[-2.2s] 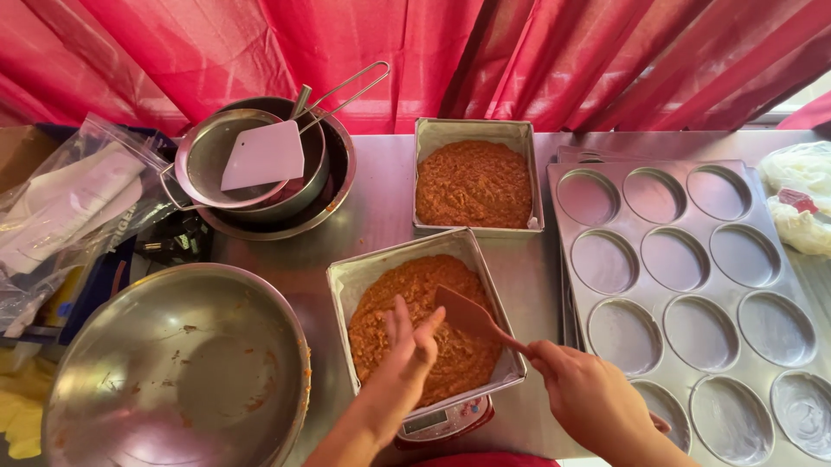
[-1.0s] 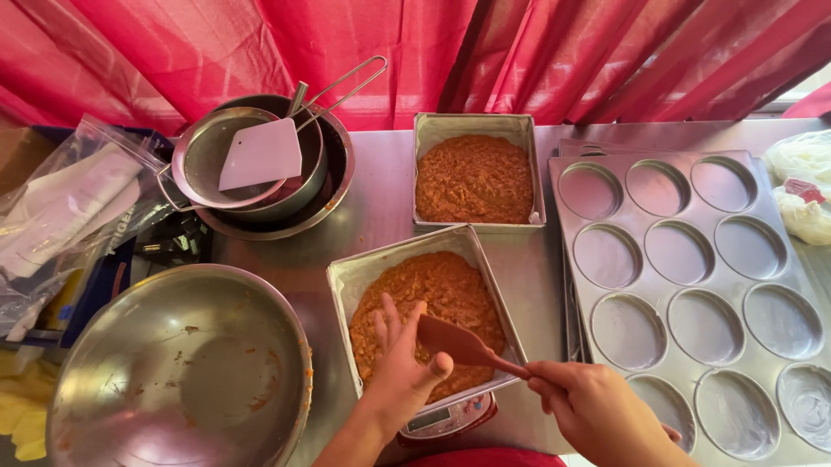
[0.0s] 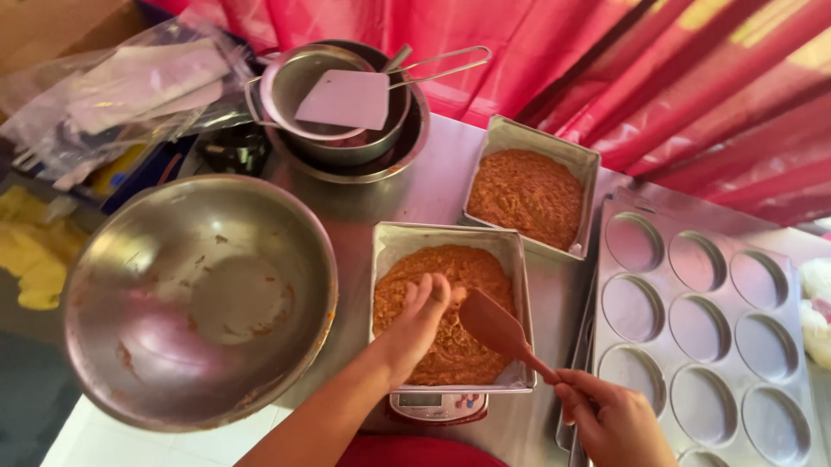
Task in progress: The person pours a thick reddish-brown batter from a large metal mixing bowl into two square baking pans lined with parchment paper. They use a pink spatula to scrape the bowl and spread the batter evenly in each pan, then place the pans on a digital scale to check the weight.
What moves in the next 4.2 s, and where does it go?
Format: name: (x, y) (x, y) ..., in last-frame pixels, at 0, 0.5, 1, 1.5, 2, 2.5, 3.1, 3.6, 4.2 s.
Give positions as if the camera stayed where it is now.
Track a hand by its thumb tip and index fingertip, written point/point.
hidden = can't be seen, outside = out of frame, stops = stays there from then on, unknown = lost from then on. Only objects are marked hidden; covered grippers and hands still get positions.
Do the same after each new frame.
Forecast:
pink spatula: (535, 363) (537, 330) (272, 319) (227, 353) stops
square baking pan with batter: (449, 307) (449, 307) (449, 307) (449, 307) (461, 324) (681, 386) (726, 401) stops
square baking pan with batter: (531, 189) (531, 189) (531, 189) (531, 189) (531, 189) (531, 189) (531, 189) (517, 214) (479, 303)
left hand: (441, 290)/(464, 292) (445, 335)/(418, 285) (387, 377)/(363, 331) (390, 362)/(358, 312) (411, 327)/(357, 276) (667, 375)/(619, 306) (550, 204)/(530, 161) (453, 210)/(449, 161) (386, 339)/(363, 270)
right hand: (561, 385)/(558, 374) (572, 347)/(574, 333) (305, 351)/(294, 312) (447, 316)/(456, 297) (537, 338)/(555, 340) (748, 419)/(756, 428) (707, 319)/(709, 313) (562, 262)/(569, 259) (561, 352)/(565, 339)

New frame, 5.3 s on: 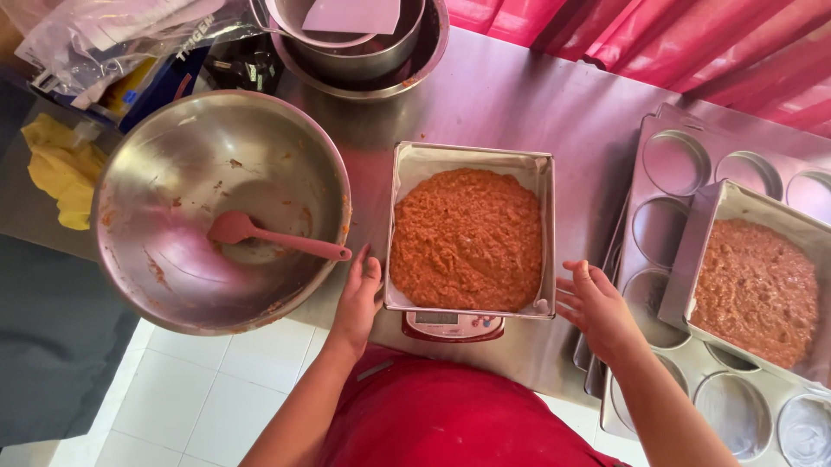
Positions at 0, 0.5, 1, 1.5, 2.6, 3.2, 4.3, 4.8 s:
square baking pan with batter: (757, 285) (757, 285) (757, 285) (757, 285) (757, 285) (757, 285) (529, 127) (499, 109)
square baking pan with batter: (469, 233) (475, 235) (530, 202) (531, 171) (450, 328) (450, 288) stops
red and white digital kitchen scale: (452, 324) (455, 329) (492, 290) (499, 257) (499, 198) stops
left hand: (368, 259)/(366, 247) (380, 256)/(381, 244) (447, 197)/(434, 191) (477, 170)/(436, 159) (387, 361)/(349, 324) (363, 312)/(319, 276) (398, 326)/(401, 306) (268, 308)/(230, 279)
right hand: (586, 265)/(565, 267) (572, 264)/(550, 263) (597, 240)/(575, 236) (596, 204)/(575, 207) (522, 372)/(526, 364) (812, 310)/outside (592, 145)/(601, 163) (444, 221)/(432, 192)

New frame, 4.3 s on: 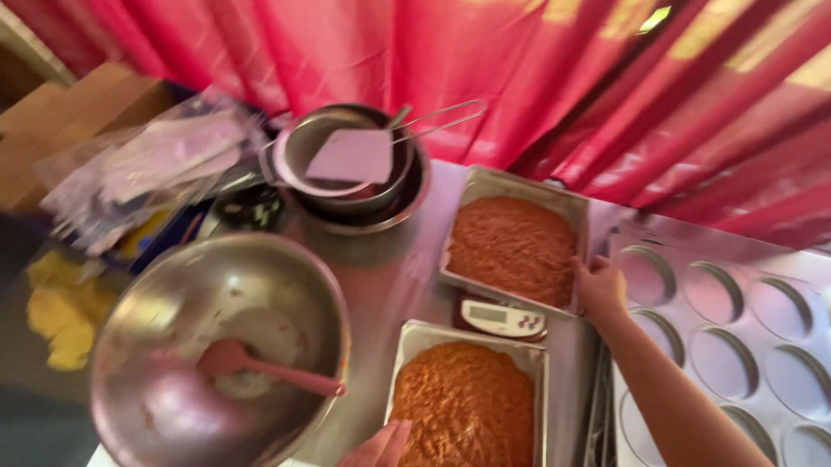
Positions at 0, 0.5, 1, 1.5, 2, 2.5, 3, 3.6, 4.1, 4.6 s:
pink spatula: (265, 368) (265, 368) (257, 367) (497, 235) (548, 289) (575, 290) (518, 425) (531, 416) (530, 415) (540, 408)
square baking pan with batter: (515, 243) (486, 251) stops
left hand: (391, 450)/(395, 427) (256, 457)/(219, 428) (231, 446)/(192, 417) (251, 439)/(206, 413) (255, 433)/(209, 406) (252, 433)/(203, 408) (285, 425)/(242, 389) (312, 438)/(261, 385) (306, 450)/(251, 392) (302, 456)/(238, 407)
right hand: (575, 259)/(584, 274) (442, 347)/(429, 318) (294, 385)/(297, 362) (529, 270)/(514, 249) (572, 317)/(574, 303) (594, 335)/(590, 316) (569, 462)/(548, 434) (571, 450)/(554, 423) (576, 445)/(555, 409) (584, 444)/(563, 406)

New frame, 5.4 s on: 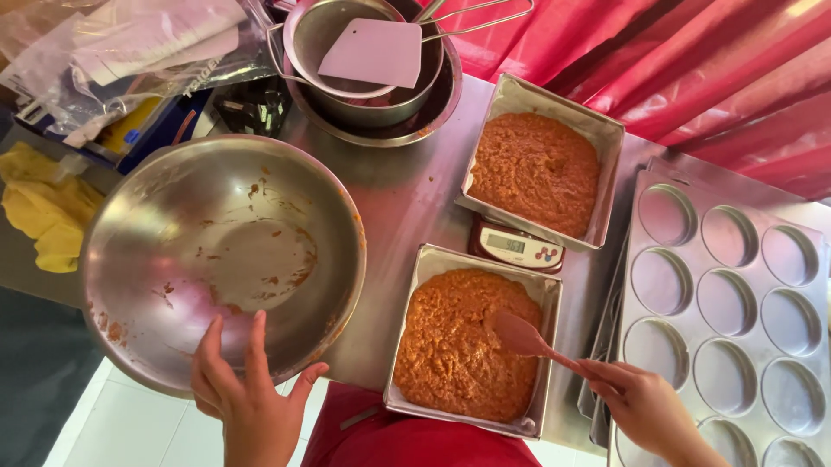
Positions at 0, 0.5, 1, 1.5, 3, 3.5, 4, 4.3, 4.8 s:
pink spatula: (554, 355) (574, 365) (562, 362) (616, 328) (263, 279) (263, 279) (263, 279) (288, 322) (344, 282)
left hand: (326, 366)/(263, 317) (324, 366)/(263, 316) (320, 364)/(259, 316) (318, 362)/(256, 313) (258, 362)/(251, 338) unknown
right hand: (589, 381)/(580, 362) (607, 392)/(603, 375) (597, 390)/(592, 375) (653, 366)/(629, 349) (313, 317)/(310, 294) (481, 231)/(476, 221) (369, 352)/(353, 339) (261, 343)/(279, 318) (441, 277)/(390, 252)

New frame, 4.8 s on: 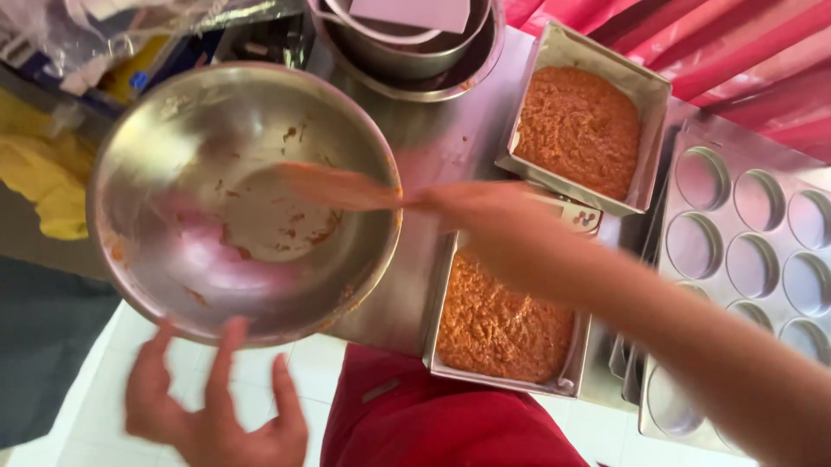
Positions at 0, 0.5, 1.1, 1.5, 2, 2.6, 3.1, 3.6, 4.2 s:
pink spatula: (396, 200) (584, 351) (583, 338) (601, 324) (613, 311) (611, 311) (605, 315) (598, 319) (585, 332)
square baking pan with batter: (509, 311) (509, 311) (509, 311) (509, 311) (509, 311) (496, 308) stops
left hand: (275, 354)/(228, 324) (433, 354)/(443, 304) (434, 389)/(467, 339) (428, 375)/(454, 351) (515, 411)/(527, 376) (567, 418)/(557, 373) (556, 409)/(558, 380) (543, 408)/(546, 390) (508, 423)/(508, 392)
right hand: (470, 223)/(415, 198) (602, 364)/(561, 340) (582, 353)/(545, 323) (601, 343)/(560, 313) (612, 324)/(585, 307) (602, 329)/(586, 313) (598, 332)/(583, 318) (596, 336)/(578, 321) (583, 344)/(567, 329)

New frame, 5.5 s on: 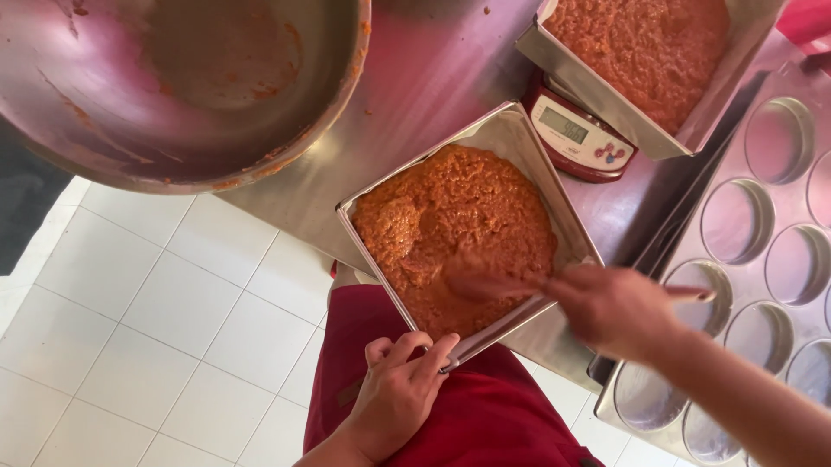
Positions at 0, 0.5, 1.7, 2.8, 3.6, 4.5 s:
pink spatula: (535, 287) (516, 295) (491, 267) (465, 259) (443, 280) (445, 305)
square baking pan with batter: (465, 236) (463, 234) (462, 235) (470, 237) (481, 234) (495, 248)
left hand: (448, 375)/(453, 336) (443, 379)/(451, 342) (445, 377)/(456, 341) (470, 378)/(484, 341) (356, 216)/(363, 165) (358, 257)/(390, 239)
right hand: (565, 300)/(528, 279) (554, 303)/(515, 286) (511, 266)/(487, 259) (496, 272)/(472, 262) (470, 298)/(455, 271) (468, 337)/(457, 304)

